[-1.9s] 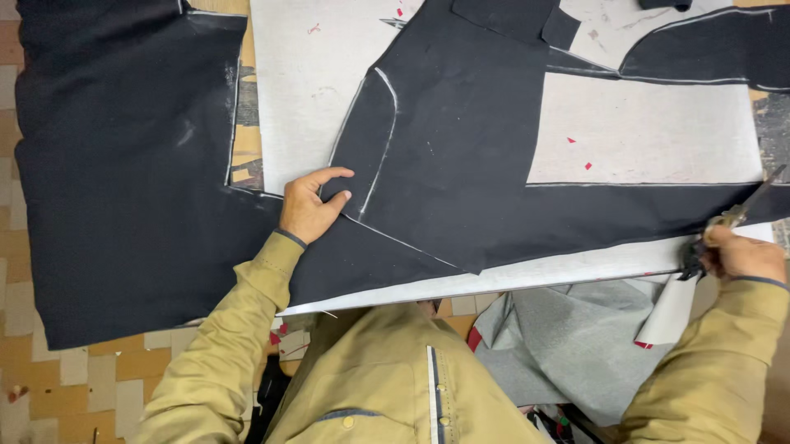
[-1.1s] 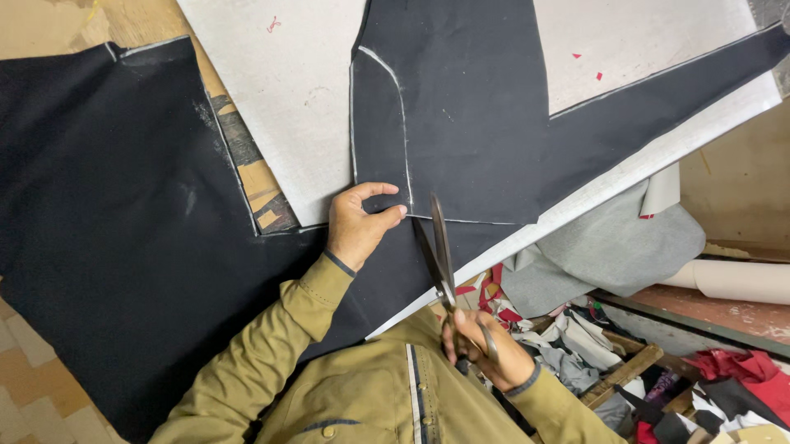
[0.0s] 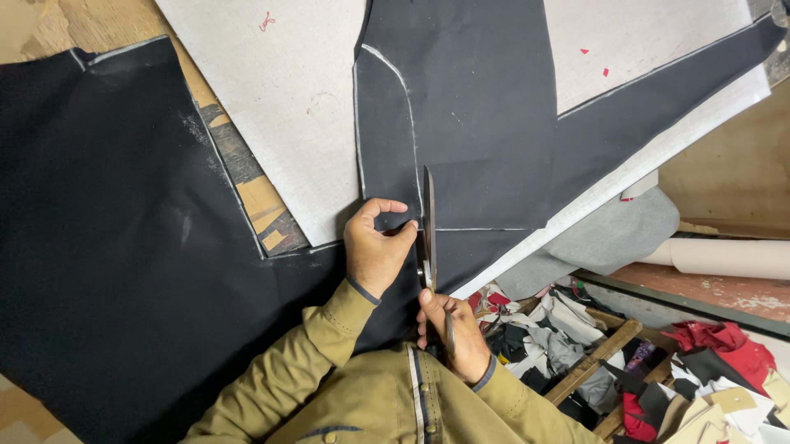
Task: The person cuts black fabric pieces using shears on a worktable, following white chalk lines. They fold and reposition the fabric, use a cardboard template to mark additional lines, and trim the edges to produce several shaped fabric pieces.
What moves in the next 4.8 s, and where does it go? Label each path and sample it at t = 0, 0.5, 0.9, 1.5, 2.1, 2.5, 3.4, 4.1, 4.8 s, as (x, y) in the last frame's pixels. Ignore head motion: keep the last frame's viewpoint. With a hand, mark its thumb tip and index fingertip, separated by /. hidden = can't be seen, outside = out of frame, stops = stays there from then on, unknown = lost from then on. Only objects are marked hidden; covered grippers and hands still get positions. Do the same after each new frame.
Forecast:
large brass-handled shears: (428, 265) (426, 254) (421, 215) (415, 202) (408, 178) (409, 132) (437, 101) (437, 63) (553, 81)
narrow curved black fabric piece: (388, 133) (389, 123) (388, 122) (383, 123) (375, 124) (379, 127) (378, 131) (384, 134) (371, 143)
left hand: (413, 221)/(405, 211) (411, 211)/(403, 197) (405, 210)/(399, 196) (395, 208)/(389, 196) (392, 207)/(385, 193) (391, 208)/(383, 194) (390, 210)/(382, 194) (394, 219)/(390, 202) (383, 216)/(343, 195)
right hand: (425, 293)/(423, 322) (414, 288)/(425, 315) (423, 243)/(422, 275) (416, 229)/(415, 257) (410, 204)/(413, 227) (424, 159)/(423, 194) (447, 139)/(459, 146) (459, 103)/(483, 102) (547, 121)/(571, 130)

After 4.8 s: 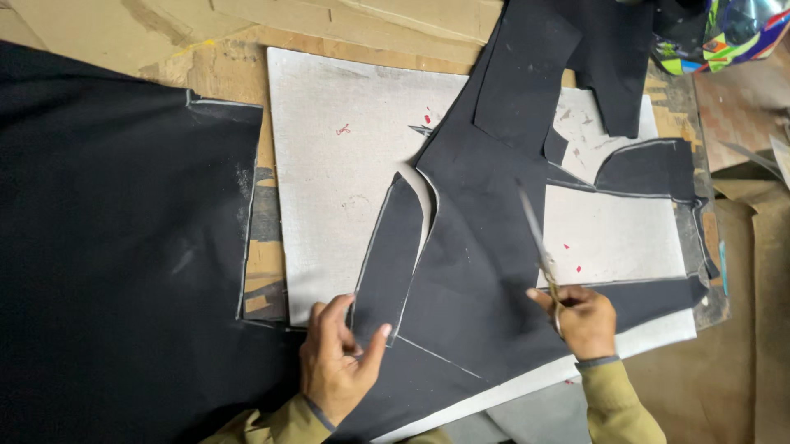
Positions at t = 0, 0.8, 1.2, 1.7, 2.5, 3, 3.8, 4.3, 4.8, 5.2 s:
large brass-handled shears: (547, 265) (614, 302) (614, 302) (614, 302) (614, 302) (614, 302) (623, 267) (596, 266) (554, 348) (556, 301)
broad black fabric panel: (488, 197) (493, 194) (485, 195) (477, 193) (490, 202) (487, 213) (506, 202) (494, 204) (501, 204) (506, 195)
left hand: (382, 328)/(354, 296) (479, 250)/(442, 230) (455, 245)/(436, 238) (445, 245)/(430, 239) (436, 327)/(407, 316) (423, 330)/(407, 318) (554, 300)/(545, 280) (538, 293)/(533, 291) (539, 288)/(542, 273) (541, 289)/(547, 272)
right hand: (535, 293)/(552, 308) (452, 154)/(444, 138) (445, 146)/(447, 134) (436, 141)/(435, 129) (420, 217)/(425, 152) (502, 339)/(501, 258) (611, 310)/(628, 289) (592, 303)/(594, 302) (547, 376)/(540, 392) (546, 327)/(544, 346)

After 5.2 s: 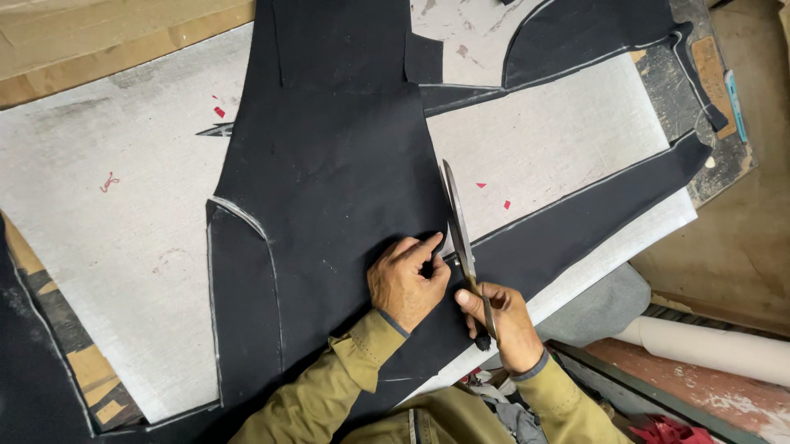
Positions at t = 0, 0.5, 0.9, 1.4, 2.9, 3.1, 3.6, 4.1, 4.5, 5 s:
large brass-handled shears: (465, 259) (462, 247) (461, 241) (487, 227) (527, 199) stops
broad black fabric panel: (339, 166) (342, 162) (339, 161) (343, 160) (358, 209) (356, 252) (351, 341) outside outside outside
narrow curved black fabric piece: (244, 302) (244, 302) (244, 302) (244, 302) (244, 302) (244, 302) (244, 302) (244, 302) (244, 302) (407, 280)
left hand: (436, 256)/(438, 233) (440, 258)/(439, 234) (440, 257)/(438, 232) (440, 254)/(439, 232) (369, 349)/(309, 360) (362, 349)/(343, 354) (397, 332)/(381, 315) (480, 304)/(430, 265) (328, 327)/(281, 321) (431, 287)/(419, 277)
right hand: (460, 294)/(467, 313) (452, 274)/(460, 294) (452, 269)/(459, 291) (478, 249)/(479, 272) outside (379, 142)/(373, 134) (472, 370)/(416, 304) outside (442, 143)/(432, 104) (528, 256)/(492, 259)

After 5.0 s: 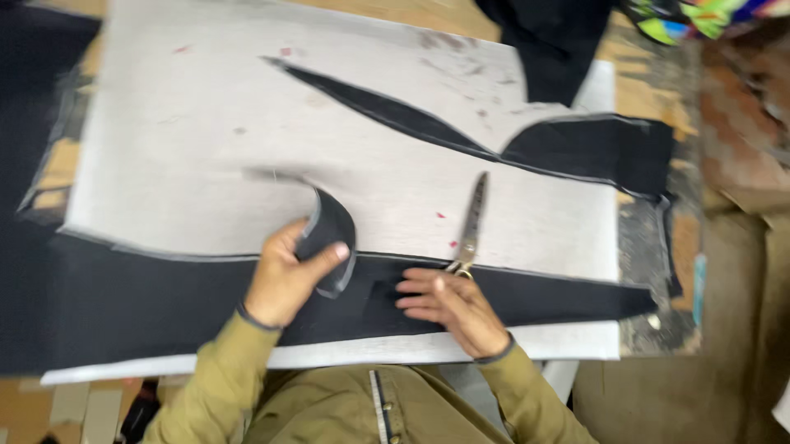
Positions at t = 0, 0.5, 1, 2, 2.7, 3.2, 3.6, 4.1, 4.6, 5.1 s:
large brass-handled shears: (467, 250) (467, 250) (474, 257) (507, 202) (481, 281) (491, 282) (482, 280) (470, 281) (434, 219) (426, 205)
narrow curved black fabric piece: (328, 234) (570, 243) stops
wide curved black fabric piece: (592, 150) (592, 150) (592, 150) (592, 150) (607, 149) (594, 114) (378, 199) (371, 240) stops
long pointed black fabric scrap: (385, 111) (385, 111) (380, 108) (380, 103) (339, 115) stops
thin black fabric strip: (670, 247) (670, 247) (670, 247) (670, 247) (670, 247) (670, 247) (507, 117) (501, 133) stops
left hand: (342, 249)/(340, 239) (450, 173)/(455, 139) (473, 144)/(463, 129) (465, 136)/(454, 132) (563, 135)/(538, 98) (615, 73)/(594, 73) (381, 261)/(387, 254) (362, 300)/(373, 274) (376, 306)/(390, 279) (382, 314)/(391, 282)
right hand: (437, 280)/(412, 274) (563, 246)/(588, 229) (465, 297)/(481, 283) (521, 209)/(504, 237) (477, 304)/(474, 326) (486, 301)/(477, 321) (482, 305)/(475, 327) (487, 310)/(481, 329) (441, 234)/(439, 253) (420, 223)/(432, 241)

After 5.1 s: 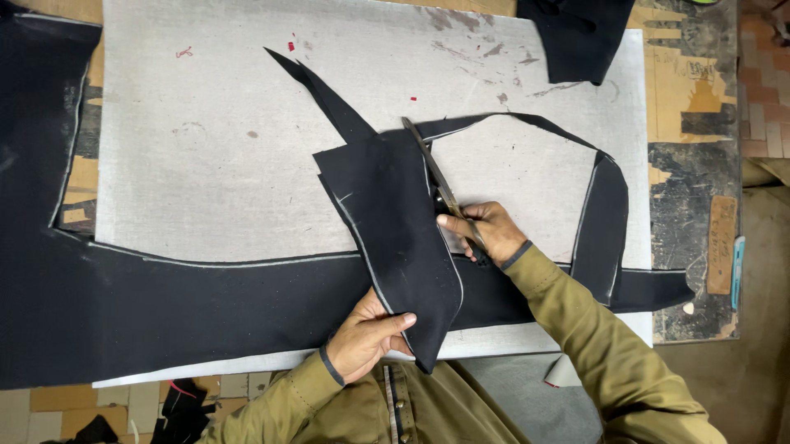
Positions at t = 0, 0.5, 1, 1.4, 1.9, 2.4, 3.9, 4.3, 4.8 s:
large brass-handled shears: (448, 200) (466, 184) stops
large black fabric sheet with long tail: (35, 271) (35, 271) (35, 271) (35, 271) (35, 271) (35, 271) outside outside outside
narrow curved black fabric piece: (600, 231) (606, 212) (560, 206) (637, 145) hidden hidden hidden hidden hidden
wide curved black fabric piece: (395, 241) (372, 223) (478, 108) (714, 127) outside hidden hidden hidden hidden
long pointed black fabric scrap: (339, 113) (339, 113) (339, 113) (339, 113) (343, 121) (582, 418) hidden (483, 415) (483, 415)
left hand: (409, 317)/(417, 283) (363, 265)/(355, 233) (475, 217)/(516, 175) (427, 280)/(430, 257) (376, 302)/(376, 286) (223, 370)/(217, 341) (220, 353)/(211, 331) (223, 350)/(211, 328) (155, 358)/(160, 324)
right hand: (442, 219)/(455, 236) (579, 234)/(614, 226) (548, 235)/(550, 228) (705, 144)/(740, 137) (379, 193)/(358, 156) (551, 363)/(548, 335) (456, 297)/(486, 283) (497, 288)/(513, 291) (409, 269)/(420, 258)

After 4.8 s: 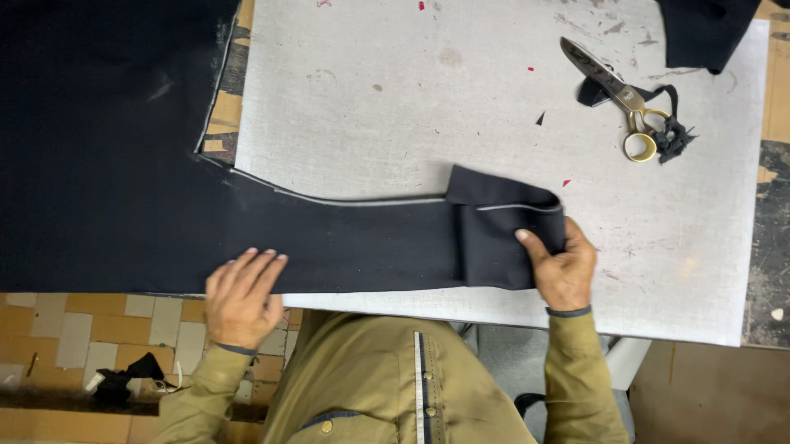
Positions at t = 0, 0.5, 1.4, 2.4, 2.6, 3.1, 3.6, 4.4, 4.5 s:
large brass-handled shears: (627, 100) (627, 100) (629, 96) (470, 346) (428, 360) (388, 312) (385, 310) (362, 230) (361, 222)
large black fabric sheet with long tail: (117, 160) (186, 161) (198, 180) (170, 185) (169, 181) (155, 180) (156, 177) (141, 152) (135, 145)
left hand: (271, 287)/(279, 257) (335, 244)/(345, 227) (341, 283)/(363, 260) (343, 279)/(352, 275) (343, 283)/(353, 277) (342, 287)/(351, 278) (340, 281)/(346, 275) (338, 285)/(343, 281) (339, 286)/(342, 281)
right hand: (519, 234)/(529, 226) (680, 191)/(697, 177) (644, 119)/(664, 93) (482, 399)/(488, 401) (435, 406)/(444, 403) (377, 342)/(382, 357) (369, 344)/(379, 365) (355, 248)/(366, 277) (350, 237)/(363, 269)

